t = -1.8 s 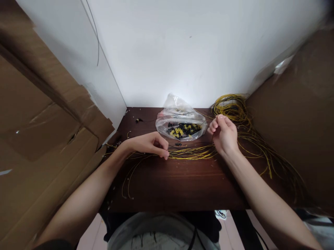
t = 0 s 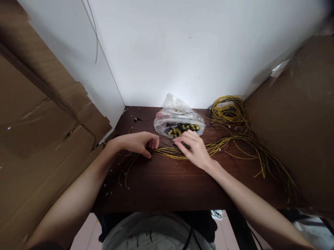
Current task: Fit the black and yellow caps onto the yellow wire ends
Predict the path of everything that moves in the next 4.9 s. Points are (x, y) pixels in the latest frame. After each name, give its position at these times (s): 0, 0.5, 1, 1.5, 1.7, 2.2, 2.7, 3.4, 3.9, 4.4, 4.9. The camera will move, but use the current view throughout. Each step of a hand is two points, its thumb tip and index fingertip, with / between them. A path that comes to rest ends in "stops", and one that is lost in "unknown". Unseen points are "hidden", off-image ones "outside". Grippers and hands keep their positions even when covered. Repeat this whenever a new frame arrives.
thin black wire: (165, 143) (165, 143) (165, 144) (166, 145) (166, 145) (166, 143) (167, 142) (160, 140) (159, 140) (159, 141) (168, 142)
left hand: (152, 157)/(156, 150) (148, 151)/(155, 150) (148, 150)/(158, 147) (150, 153)/(159, 147) (152, 154)/(158, 149) (156, 150)/(159, 146) (162, 142)/(162, 143) (161, 132)/(162, 133) (140, 109)/(144, 115) (143, 108)/(143, 112) (168, 131)/(169, 128)

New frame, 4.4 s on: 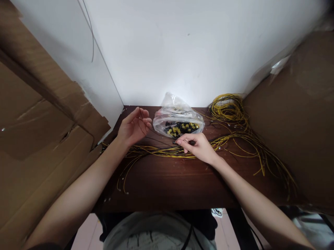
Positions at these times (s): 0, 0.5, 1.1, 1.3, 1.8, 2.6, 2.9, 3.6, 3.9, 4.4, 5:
thin black wire: (158, 140) (168, 141) (173, 142) (173, 142) (168, 143) (178, 140) (178, 135) (193, 113) (197, 117) (201, 124) (189, 170)
left hand: (141, 107)/(141, 112) (167, 130)/(168, 127) (175, 138)/(174, 137) (174, 137)/(178, 136) (165, 127)/(173, 128) (177, 140)/(179, 140) (171, 131)/(172, 132) (150, 113)/(148, 114) (152, 116)/(152, 117) (160, 126)/(164, 117) (163, 129)/(166, 122)
right hand: (178, 142)/(177, 146) (177, 144)/(175, 147) (176, 145)/(174, 147) (176, 147)/(174, 149) (176, 145)/(173, 146) (181, 141)/(178, 138) (188, 136)/(185, 135) (283, 115)/(279, 126) (277, 113)/(280, 114) (244, 116)/(245, 106) (189, 131)/(186, 131)

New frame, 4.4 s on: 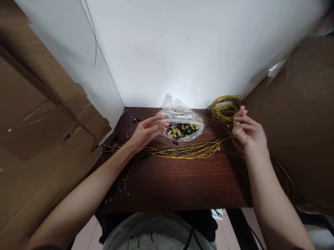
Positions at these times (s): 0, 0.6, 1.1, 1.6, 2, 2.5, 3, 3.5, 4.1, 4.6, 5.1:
thin black wire: (201, 125) (190, 170) (188, 168) (188, 168) (187, 168) (186, 169) (181, 176) (181, 179) (180, 176) stops
black and yellow cap: hidden hidden hidden hidden hidden (182, 133) (177, 134) (175, 136) (176, 138) stops
left hand: (160, 127)/(165, 118) (164, 130)/(167, 123) (164, 130)/(167, 124) (161, 122)/(169, 118) (163, 126)/(170, 122) (168, 131)/(173, 128) (177, 140)/(176, 134) (174, 137)/(174, 132) (170, 142)/(172, 141) (170, 145)/(172, 145) (170, 147)/(172, 147)
right hand: (243, 118)/(244, 107) (189, 132)/(186, 132) (184, 133)/(182, 134) (184, 133)/(183, 134) (185, 136)/(181, 135) (186, 133)/(182, 134) (181, 136)/(177, 137) (177, 141)/(174, 139) (177, 141)/(176, 139) stops

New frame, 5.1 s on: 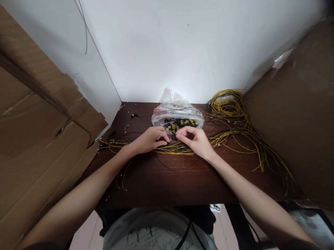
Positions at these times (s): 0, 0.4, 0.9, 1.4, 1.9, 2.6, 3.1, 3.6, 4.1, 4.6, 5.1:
small black cap: (172, 138) (172, 131) (173, 131) (174, 132) stops
left hand: (168, 143)/(170, 143) (171, 132)/(174, 130) (171, 132)/(176, 131) (171, 134)/(177, 132) (172, 135)/(177, 134) (175, 136)/(179, 133) stops
right hand: (177, 136)/(176, 136) (179, 133)/(178, 134) (181, 131)/(180, 133) (180, 132)/(179, 134) (180, 133)/(178, 133) (182, 137)/(181, 138) (183, 137)/(182, 138) (181, 138)/(181, 141) (180, 138)/(181, 141) (180, 136)/(179, 139) (176, 136)/(181, 132)

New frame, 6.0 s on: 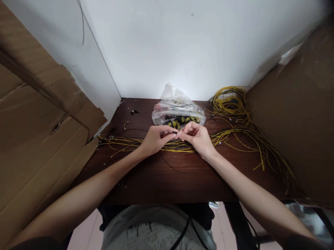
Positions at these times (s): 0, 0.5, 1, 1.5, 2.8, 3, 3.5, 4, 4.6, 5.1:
thin black wire: (175, 169) (175, 170) (175, 170) (172, 170) (167, 169) (166, 169) (166, 171) (166, 172) (169, 182) (175, 184)
small black cap: (176, 133) (174, 129) (176, 131) (176, 130) (176, 130) (176, 130) (176, 131) (177, 131) (179, 134) (180, 138)
left hand: (177, 136)/(179, 133) (175, 131)/(177, 132) (177, 134)/(179, 133) (175, 131)/(174, 128) (175, 129)/(177, 130) (174, 129)/(176, 130) (173, 128)/(174, 131) (175, 130)/(176, 131) (177, 134)/(176, 131) (179, 141)/(183, 138)
right hand: (177, 135)/(186, 134) (180, 131)/(180, 134) (178, 132)/(178, 136) (179, 132)/(179, 134) (178, 133)/(178, 132) (178, 133)/(178, 133) (179, 133)/(179, 134) (179, 132)/(177, 136) (180, 133)/(181, 132) (182, 130)/(182, 131)

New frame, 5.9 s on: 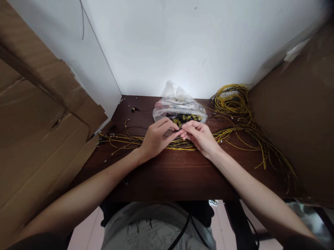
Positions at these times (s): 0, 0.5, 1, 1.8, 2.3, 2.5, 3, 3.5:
thin black wire: (157, 160) (144, 149) (143, 150) (143, 151) (143, 151) (143, 151) (144, 150) (146, 149)
right hand: (183, 126)/(184, 129) (185, 125)/(185, 127) (187, 122)/(185, 125) (186, 125)/(186, 123) (188, 122)/(186, 124) (186, 124)/(185, 125) (187, 122)/(187, 124) (183, 128)/(184, 127)

